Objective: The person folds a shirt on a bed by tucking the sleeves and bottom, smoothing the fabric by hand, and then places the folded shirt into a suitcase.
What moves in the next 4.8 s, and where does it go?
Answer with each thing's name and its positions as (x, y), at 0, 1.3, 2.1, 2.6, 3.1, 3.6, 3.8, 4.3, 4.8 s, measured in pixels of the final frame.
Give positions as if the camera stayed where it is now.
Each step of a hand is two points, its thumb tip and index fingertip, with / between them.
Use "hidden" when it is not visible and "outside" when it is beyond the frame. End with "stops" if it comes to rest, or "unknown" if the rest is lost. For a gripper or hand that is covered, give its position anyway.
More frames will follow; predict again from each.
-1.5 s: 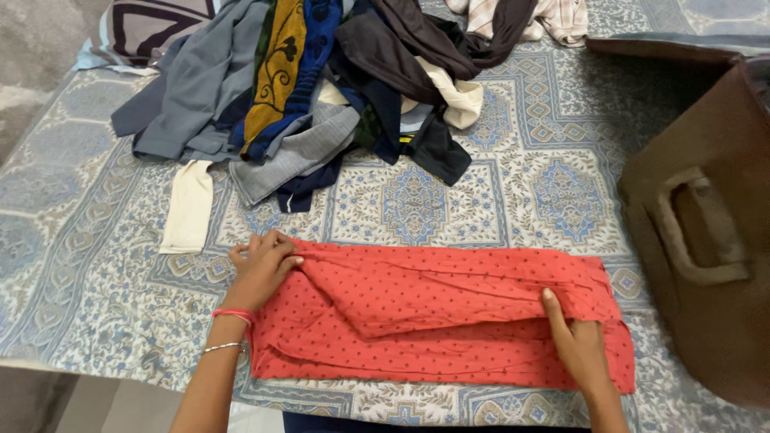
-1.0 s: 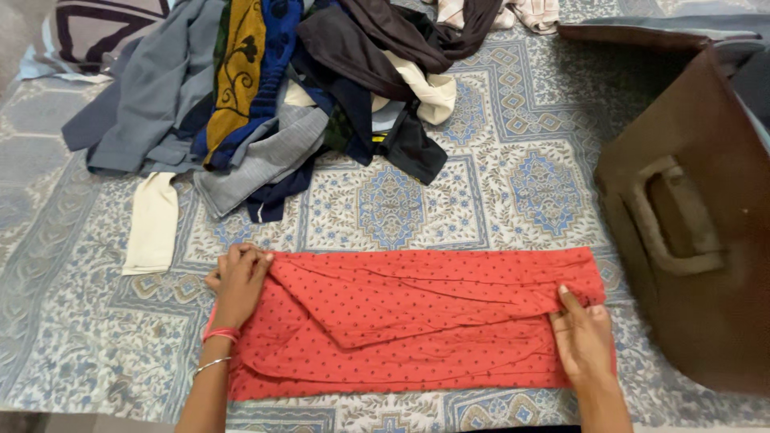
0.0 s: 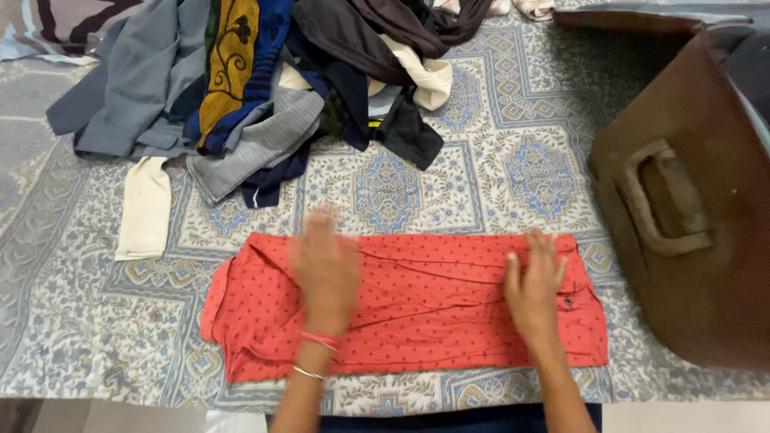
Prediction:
red polka-dot shirt: (409, 306) (409, 306) (409, 275) (396, 262) stops
left hand: (346, 244)/(329, 216) (239, 267)/(221, 249) (220, 217)/(213, 220) (372, 268)/(351, 231) (370, 276)/(345, 242) (422, 238)/(412, 208) (421, 244)/(413, 216) (418, 248)/(406, 216) (417, 236)/(409, 208)
right hand: (511, 259)/(528, 234) (532, 253)/(562, 232) (573, 210)/(582, 208) (480, 253)/(495, 220) (484, 254)/(493, 226) (421, 246)/(422, 215) (423, 252)/(424, 222) (485, 245)/(507, 214) (426, 234)/(432, 205)

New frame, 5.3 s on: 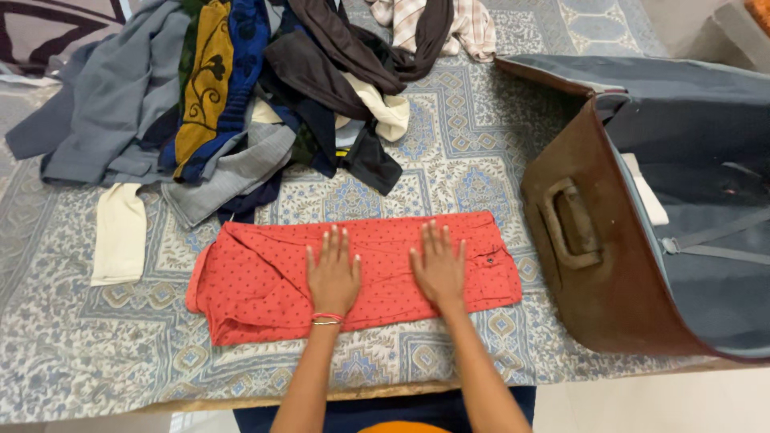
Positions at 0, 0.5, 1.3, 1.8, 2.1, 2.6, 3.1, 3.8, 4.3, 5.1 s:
red polka-dot shirt: (357, 277) (357, 277) (357, 277) (357, 277) (351, 279) (345, 280) (311, 283) stops
left hand: (357, 257)/(343, 230) (355, 257)/(344, 230) (378, 262)/(366, 233) (433, 271)/(430, 242) (434, 272)/(430, 242) (432, 275)/(426, 240) (384, 258)/(395, 242) (357, 266)/(368, 265) (355, 265)/(361, 256) (340, 266)/(342, 247)
right hand: (409, 249)/(422, 223) (400, 250)/(412, 225) (427, 253)/(451, 231) (460, 260)/(504, 248) (462, 257)/(497, 251) (460, 247)/(472, 251) (397, 254)/(408, 242) (393, 256)/(393, 242) (393, 266)/(405, 240) (381, 268)/(395, 239)

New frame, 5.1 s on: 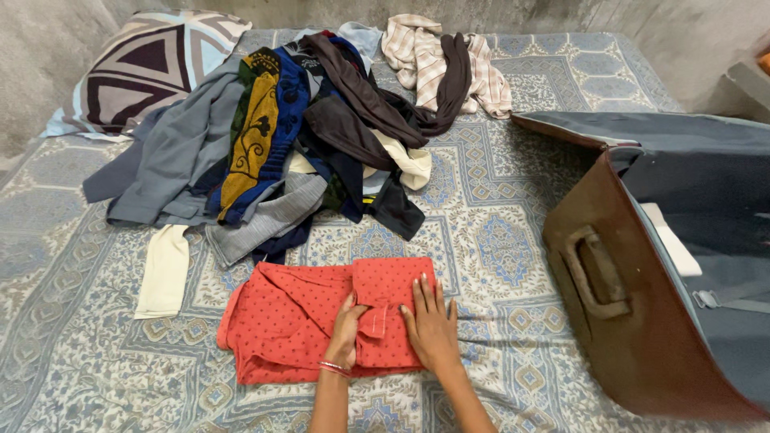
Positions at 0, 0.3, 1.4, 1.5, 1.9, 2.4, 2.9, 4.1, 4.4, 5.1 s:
left hand: (363, 306)/(365, 288) (348, 312)/(349, 296) (346, 311)/(341, 302) (344, 310)/(337, 301) (405, 313)/(403, 283) (363, 308)/(345, 281) (371, 296)/(357, 271) (374, 300)/(360, 272) (350, 307)/(332, 283) (374, 315)/(357, 287)
right hand: (403, 309)/(417, 281) (390, 315)/(404, 286) (392, 314)/(398, 287) (392, 314)/(399, 287) (395, 324)/(401, 291) (423, 300)/(435, 278) (395, 296)/(403, 270) (396, 305)/(405, 274) (393, 309)/(404, 279) (395, 309)/(403, 284)

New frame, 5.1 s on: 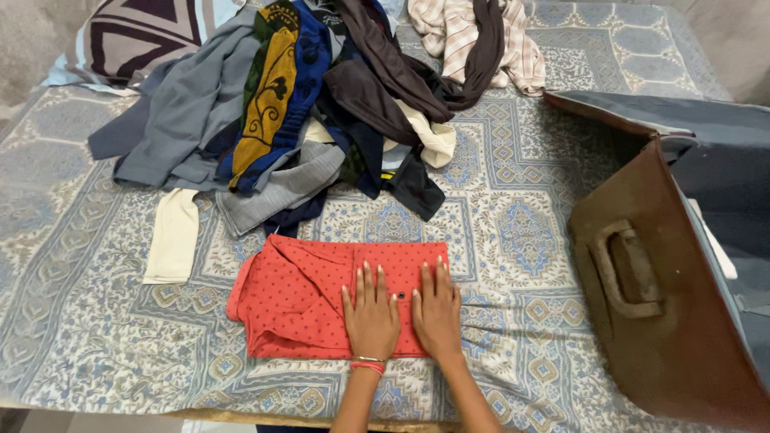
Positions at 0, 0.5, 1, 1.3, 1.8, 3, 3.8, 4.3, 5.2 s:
red polka-dot shirt: (344, 298) (344, 298) (353, 298) (375, 296) (471, 307) (470, 319) (470, 319) (474, 318) (404, 295)
left hand: (394, 295)/(378, 266) (395, 295)/(379, 265) (396, 296)/(381, 267) (414, 295)/(400, 264) (503, 310)/(491, 273) (327, 354)/(321, 349) (387, 278)/(356, 269) (402, 288)/(390, 268) (310, 280)/(284, 273)
right hand: (416, 291)/(426, 266) (437, 282)/(453, 273) (432, 295)/(430, 287) (454, 293)/(452, 280) (551, 301)/(548, 288) (349, 390)/(350, 383) (481, 287)/(492, 279) (552, 316)/(567, 323) (444, 290)/(461, 267)

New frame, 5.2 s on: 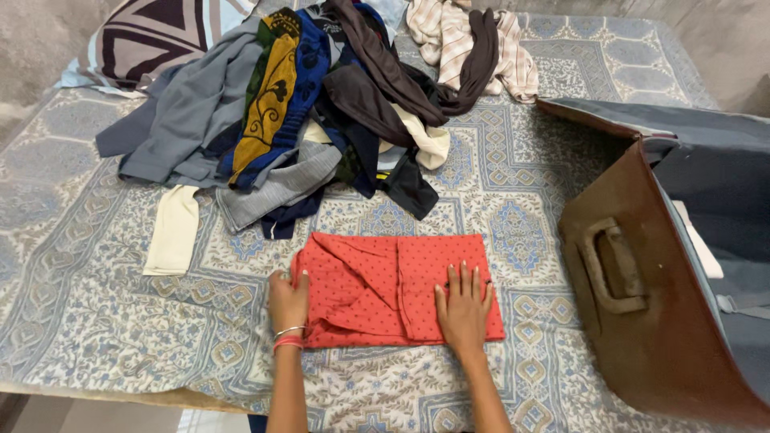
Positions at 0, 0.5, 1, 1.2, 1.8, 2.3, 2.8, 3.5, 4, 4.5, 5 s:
left hand: (308, 273)/(282, 266) (322, 269)/(295, 249) (303, 261)/(289, 256) (300, 259)/(293, 260) (292, 259)/(292, 254) (287, 263)/(290, 254) (290, 260)/(288, 255) (305, 266)/(297, 243) (328, 266)/(327, 242) (349, 275)/(359, 251) (381, 276)/(387, 259)
right hand: (438, 285)/(455, 262) (441, 286)/(457, 266) (423, 288)/(434, 266) (371, 297)/(374, 272) (316, 292)/(319, 269) (283, 316)/(294, 312) (294, 316)/(310, 300) (324, 301)/(318, 289) (352, 297)/(362, 265) (354, 299)/(364, 265) (350, 301)/(358, 269)

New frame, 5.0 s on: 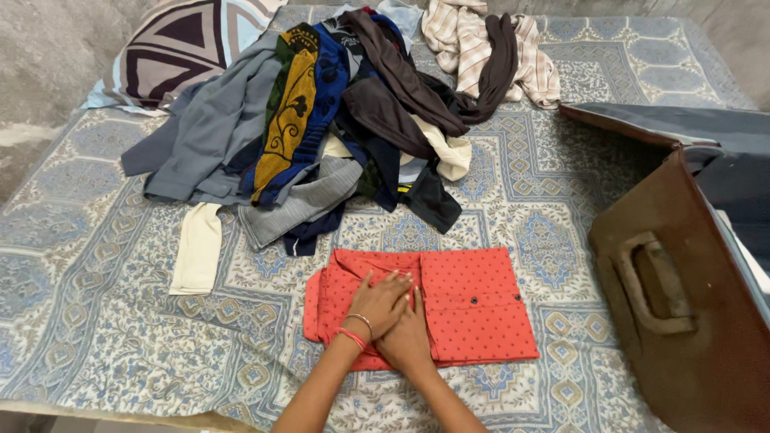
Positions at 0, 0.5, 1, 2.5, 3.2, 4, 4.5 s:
red polka-dot shirt: (422, 308) (422, 308) (422, 308) (452, 314) (421, 302) (414, 308) (416, 309)
left hand: (402, 293)/(407, 275) (371, 279)/(363, 251) (434, 300)/(429, 267) (483, 320)/(479, 291) (367, 288)/(402, 280) (373, 307)/(360, 279) (416, 301)/(403, 266)
right hand: (372, 321)/(379, 287) (375, 319)/(385, 285) (456, 291)/(458, 277) (503, 310)/(504, 283) (391, 301)/(400, 278) (423, 303)/(438, 273) (428, 291)/(436, 264)

